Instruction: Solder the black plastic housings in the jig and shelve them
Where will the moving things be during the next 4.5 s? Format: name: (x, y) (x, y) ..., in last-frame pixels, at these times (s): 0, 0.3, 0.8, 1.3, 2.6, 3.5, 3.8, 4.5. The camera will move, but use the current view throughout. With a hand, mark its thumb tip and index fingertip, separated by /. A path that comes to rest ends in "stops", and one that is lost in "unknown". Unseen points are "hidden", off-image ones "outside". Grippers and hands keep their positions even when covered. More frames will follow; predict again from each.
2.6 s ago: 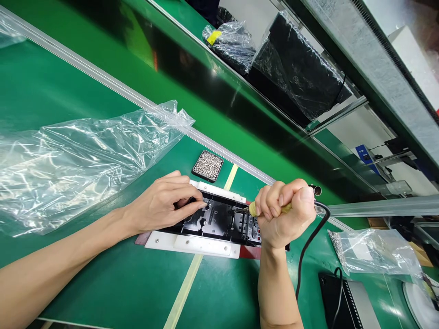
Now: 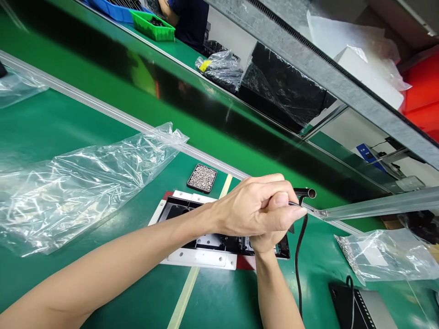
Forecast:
left hand: (304, 214)/(293, 215) (300, 208)/(290, 213) (295, 208)/(289, 211) (295, 206)/(286, 212) (290, 207)/(285, 209) stops
right hand: (280, 193)/(268, 214) (280, 191)/(263, 209) (276, 192)/(266, 212) (276, 193)/(267, 215) (272, 192)/(267, 217) (272, 193)/(267, 218) (267, 195)/(263, 217) (268, 195)/(266, 219)

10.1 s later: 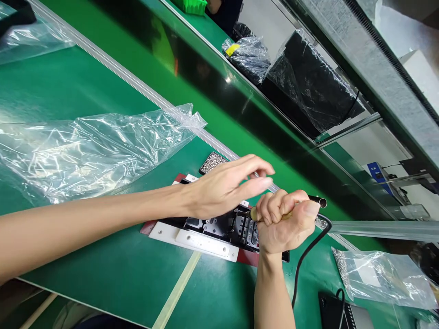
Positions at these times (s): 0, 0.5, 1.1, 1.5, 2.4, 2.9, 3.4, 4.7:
left hand: (280, 185)/(285, 178) (199, 204)/(201, 207) (196, 209)/(201, 214) stops

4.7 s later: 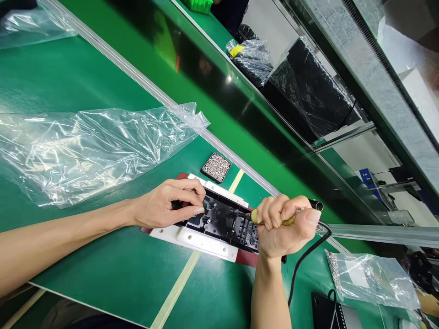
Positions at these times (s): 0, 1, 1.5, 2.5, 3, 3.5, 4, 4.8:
yellow-handled corded soldering iron: (287, 220) (287, 218) (313, 234) (286, 237) (284, 236) (282, 238) stops
right hand: (315, 205)/(285, 220) (302, 197)/(287, 217) (359, 220)/(328, 239) (321, 224)/(300, 247) (315, 225)/(295, 245) (309, 227)/(292, 250) stops

